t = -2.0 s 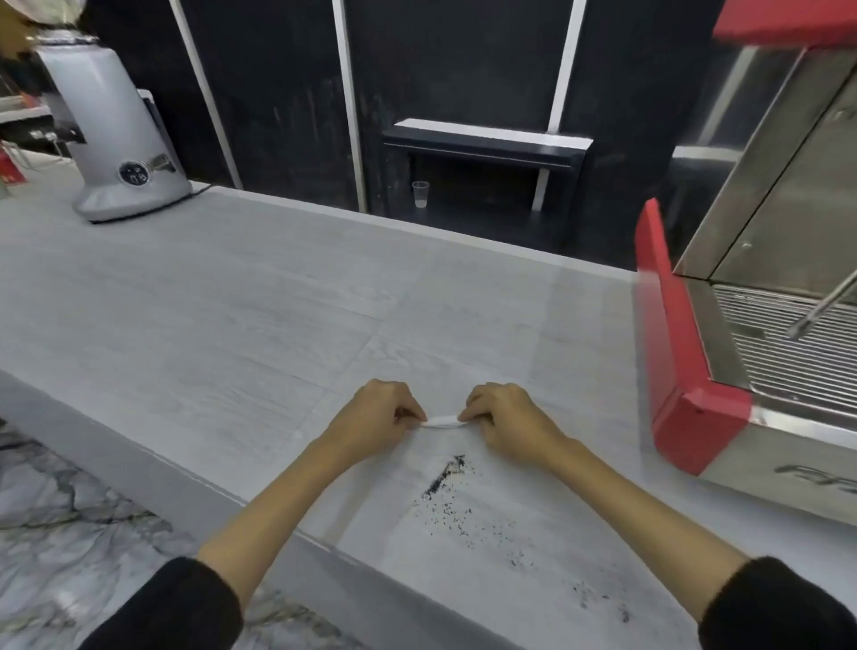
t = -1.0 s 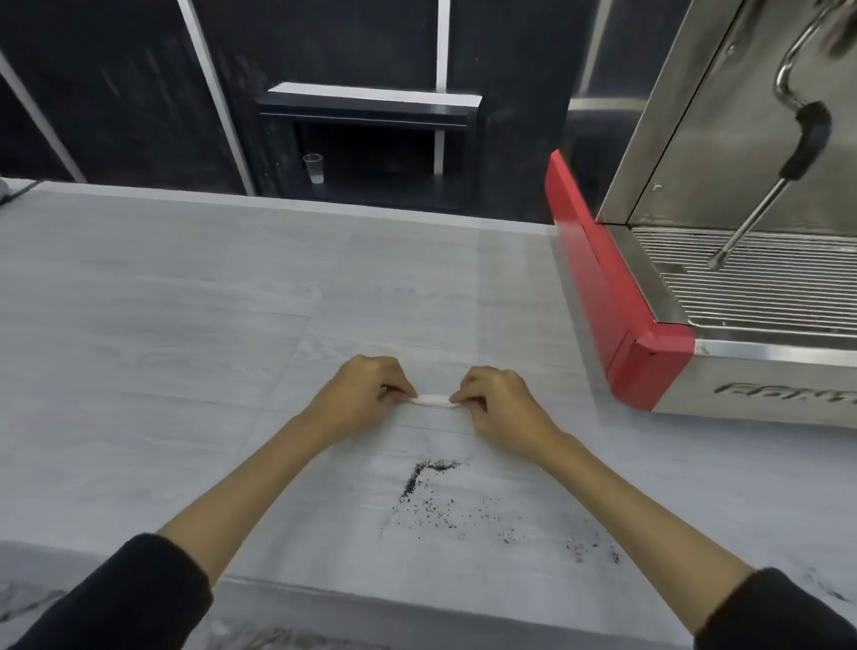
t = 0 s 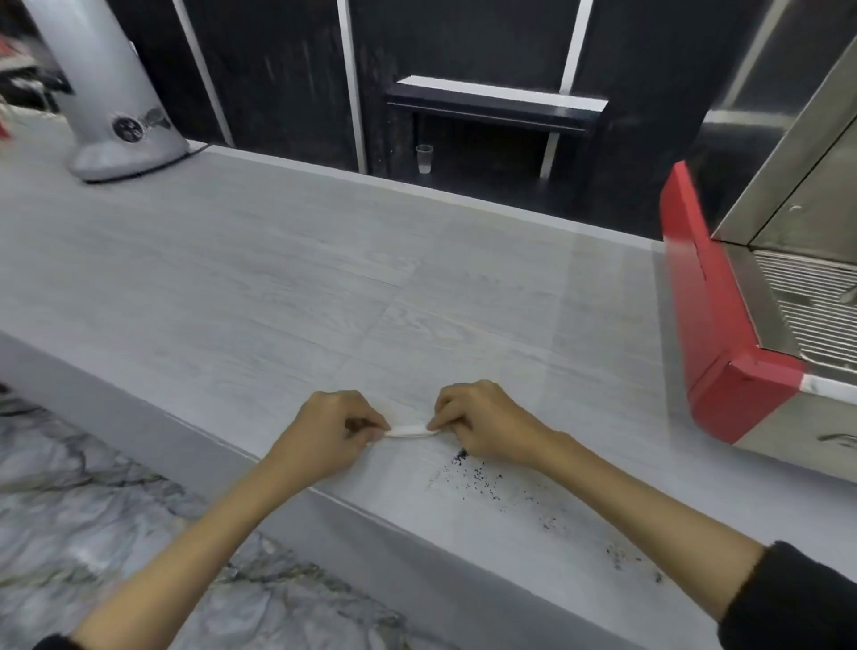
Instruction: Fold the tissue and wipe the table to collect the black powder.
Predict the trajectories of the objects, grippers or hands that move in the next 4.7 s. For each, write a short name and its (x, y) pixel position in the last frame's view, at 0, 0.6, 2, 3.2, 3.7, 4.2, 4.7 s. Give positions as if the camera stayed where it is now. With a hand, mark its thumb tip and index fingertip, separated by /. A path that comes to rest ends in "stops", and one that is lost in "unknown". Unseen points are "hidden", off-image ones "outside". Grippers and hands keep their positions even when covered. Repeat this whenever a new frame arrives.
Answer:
folded white tissue: (410, 433) (374, 400) (525, 488) (492, 458) (481, 461) (485, 466) (422, 416)
black powder: (462, 457) (462, 457) (546, 505) (531, 490) stops
left hand: (380, 433)/(389, 429) (344, 408)/(354, 404) (506, 503)/(510, 498) (459, 460)/(472, 456) (455, 458)/(463, 447) (459, 466)/(465, 456) (397, 420)/(405, 414)
right hand: (450, 417)/(428, 425) (410, 383)/(392, 389) (553, 455)/(530, 469) (512, 435)/(499, 437) (513, 443)/(509, 454) (511, 455)/(502, 455) (451, 405)/(442, 405)

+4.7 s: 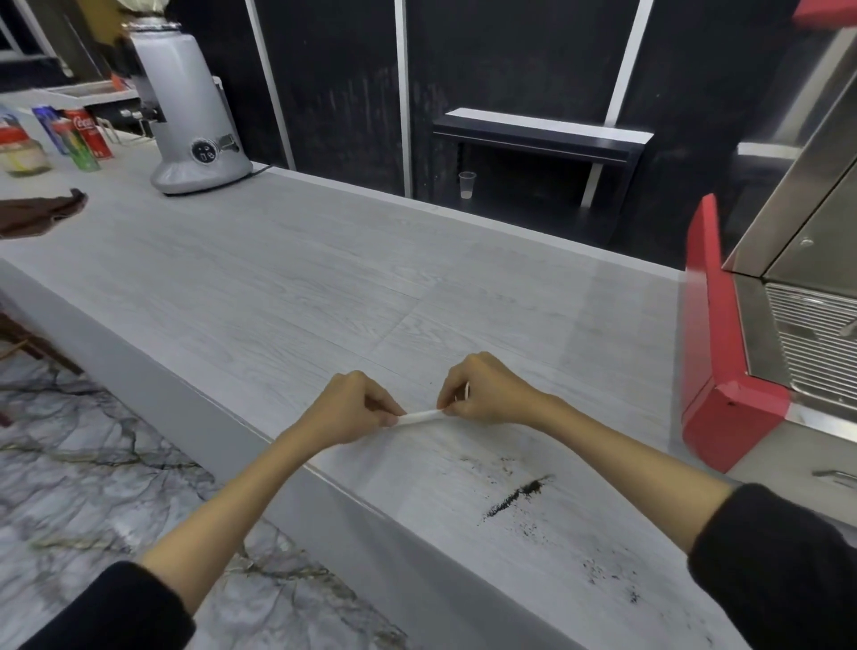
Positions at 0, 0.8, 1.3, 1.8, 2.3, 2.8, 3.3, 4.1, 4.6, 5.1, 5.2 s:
folded white tissue: (420, 417) (409, 424) (414, 371) (420, 426) (398, 410) (424, 430) (456, 467) (471, 467) (480, 448) (486, 467) (462, 467)
left hand: (397, 418)/(405, 413) (382, 421)/(384, 428) (384, 373)/(392, 372) (392, 425)/(396, 430) (370, 418)/(378, 419) (395, 438)/(402, 438) (420, 475)/(435, 477) (437, 481)/(450, 483) (442, 448)/(456, 451) (449, 469)/(461, 471) (427, 469)/(439, 470)
right hand: (449, 409)/(440, 409) (437, 413)/(427, 423) (443, 359)/(431, 364) (450, 413)/(436, 421) (432, 393)/(416, 401) (453, 416)/(441, 424) (487, 443)/(474, 454) (500, 444)/(489, 453) (517, 436)/(500, 444) (525, 454)/(509, 458) (503, 450)/(485, 458)

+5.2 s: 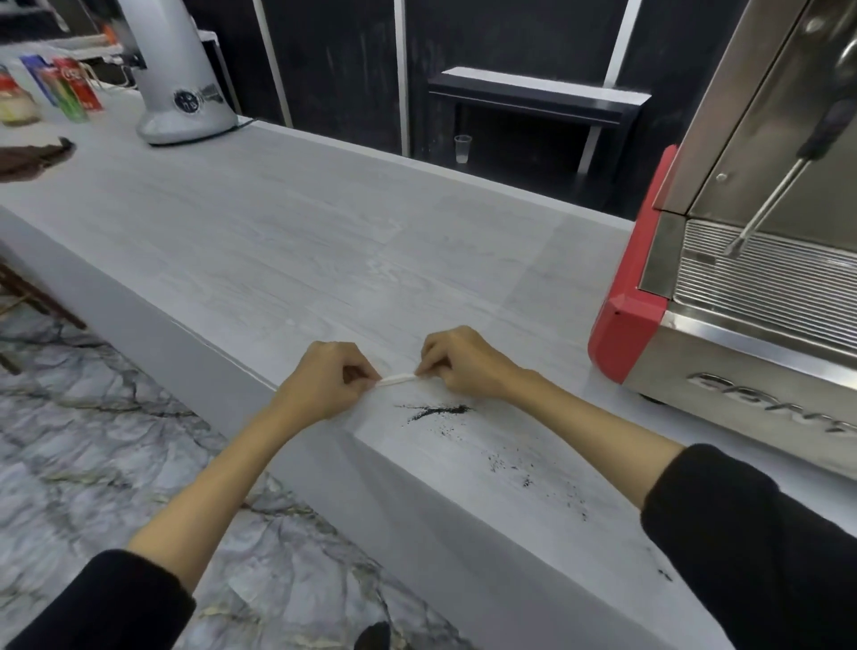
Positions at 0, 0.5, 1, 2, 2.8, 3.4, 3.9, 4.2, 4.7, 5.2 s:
folded white tissue: (396, 379) (410, 398) (442, 420) (554, 484) (586, 501) (644, 533) (700, 570) (722, 580) (774, 613) outside
black powder: (439, 411) (439, 411) (448, 422) (554, 482) (582, 501) (635, 530) (685, 564) (705, 575) (752, 603) outside
left hand: (364, 380)/(375, 381) (375, 410)/(388, 412) (412, 433)/(422, 435) (526, 503)/(539, 507) (559, 522)/(567, 521) (620, 560)/(629, 564) (684, 597)/(689, 593) (708, 612)/(715, 609) (765, 644)/(772, 644) outside
right hand: (434, 367)/(418, 373) (449, 380)/(429, 390) (475, 401)/(460, 408) (593, 452)/(569, 467) (617, 470)/(598, 483) (673, 495)/(650, 512) (731, 525)/(706, 546) (747, 534)/(723, 552) (794, 560)/(772, 581) outside/(847, 640)

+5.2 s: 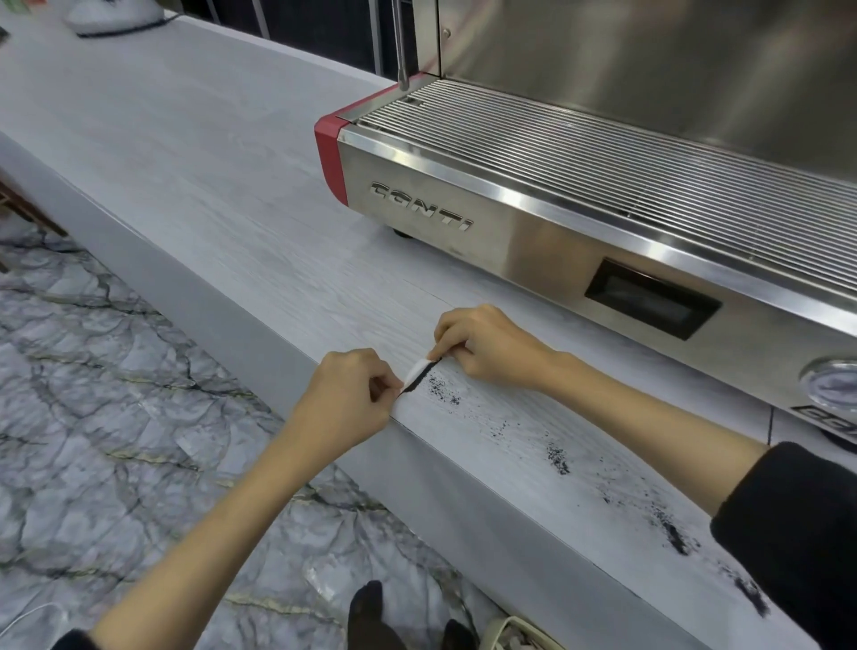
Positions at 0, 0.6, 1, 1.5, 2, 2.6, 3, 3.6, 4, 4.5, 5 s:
folded white tissue: (416, 373) (493, 417) (438, 371) (492, 418) (513, 428) (530, 441) (570, 466) (647, 512) (694, 534) (713, 544) (727, 579)
black powder: (420, 378) (495, 422) (498, 419) (499, 420) (511, 434) (528, 446) (568, 470) (641, 513) (684, 536) (703, 548) (717, 583)
left hand: (391, 385)/(399, 389) (468, 430)/(478, 436) (408, 378)/(417, 379) (466, 424)/(476, 429) (489, 440)/(497, 444) (507, 456)/(515, 460) (549, 484)/(556, 488) (624, 530)/(636, 540) (667, 546)/(677, 554) (685, 548)/(695, 557) (694, 561)/(706, 567)
right hand: (453, 345)/(430, 359) (528, 390)/(505, 403) (482, 350)/(460, 361) (528, 389)/(509, 398) (551, 400)/(528, 412) (571, 412)/(543, 422) (615, 436)/(582, 446) (691, 477)/(656, 487) (744, 509)/(708, 512) (787, 537)/(734, 524) (815, 605)/(755, 585)

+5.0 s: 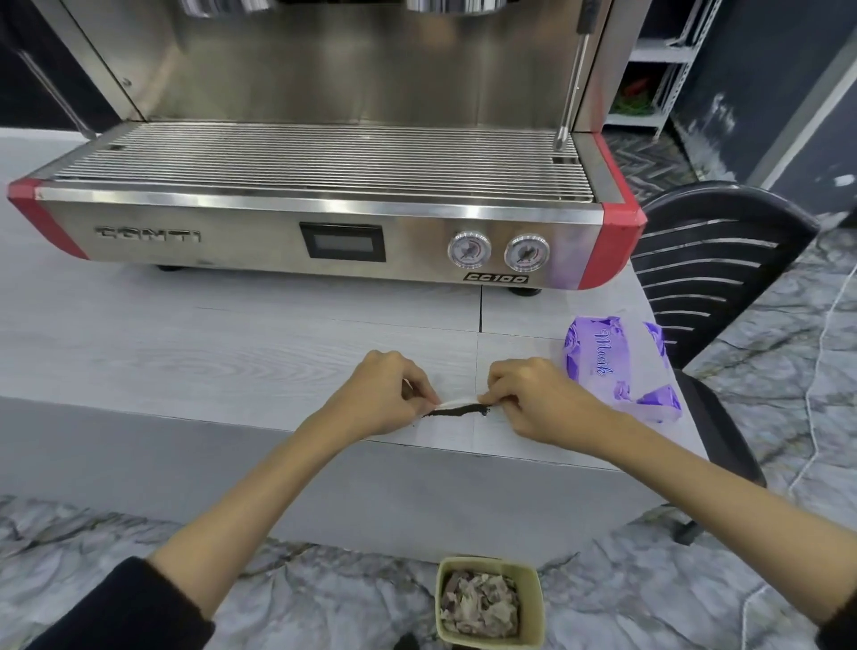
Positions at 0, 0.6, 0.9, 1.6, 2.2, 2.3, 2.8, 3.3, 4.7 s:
folded white tissue: (458, 403) (420, 401) (448, 411) (466, 417) (481, 430) (487, 441) (485, 508) (469, 393) (463, 439)
black powder: (461, 411) (457, 411) (465, 413) (472, 423) (483, 436) (488, 446) hidden hidden hidden
left hand: (432, 402)/(440, 402) (401, 414)/(407, 417) (429, 424)/(435, 427) (440, 428)/(447, 433) (449, 432)/(457, 436) (450, 437)/(463, 442) (446, 500)/(462, 506) (434, 385)/(444, 391) (420, 423)/(436, 428)
right hand: (507, 391)/(479, 400) (452, 377)/(440, 387) (489, 391)/(468, 397) (510, 399)/(485, 401) (534, 428)/(507, 425) (543, 439)/(513, 437) (543, 520)/(514, 511) (518, 387)/(498, 384) (531, 463)/(500, 450)

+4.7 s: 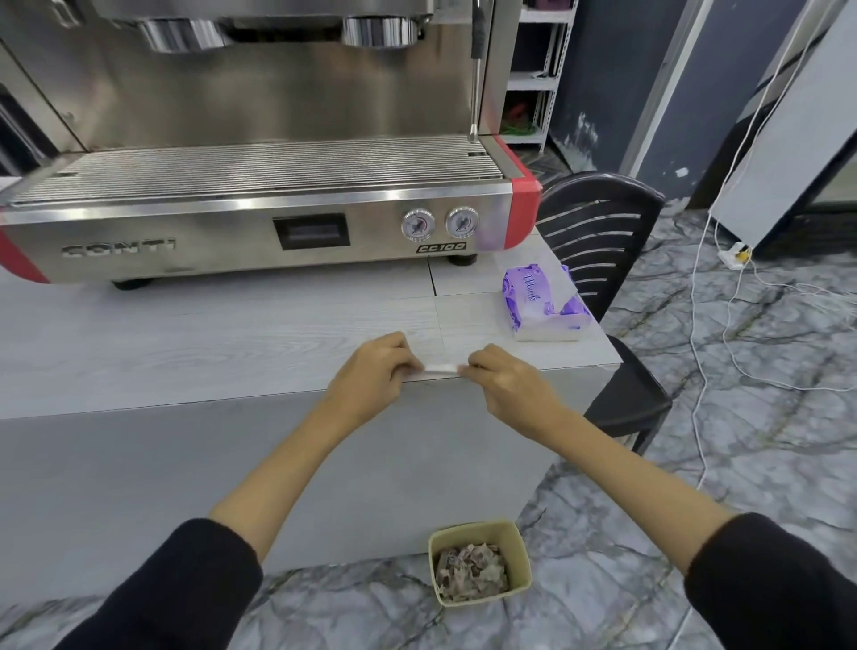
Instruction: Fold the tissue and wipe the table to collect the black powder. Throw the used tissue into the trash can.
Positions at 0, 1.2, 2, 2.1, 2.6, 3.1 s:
folded white tissue: (441, 369) (376, 333) (391, 356) (410, 365) (458, 378) (470, 482)
left hand: (404, 362)/(418, 364) (348, 335)/(357, 333) (362, 359)/(372, 359) (379, 367)/(389, 368) (420, 374)/(437, 377) (445, 481)/(450, 481)
right hand: (495, 377)/(470, 371) (418, 323)/(396, 330) (434, 347)/(413, 353) (452, 354)/(430, 360) (502, 370)/(479, 375) (508, 478)/(492, 479)

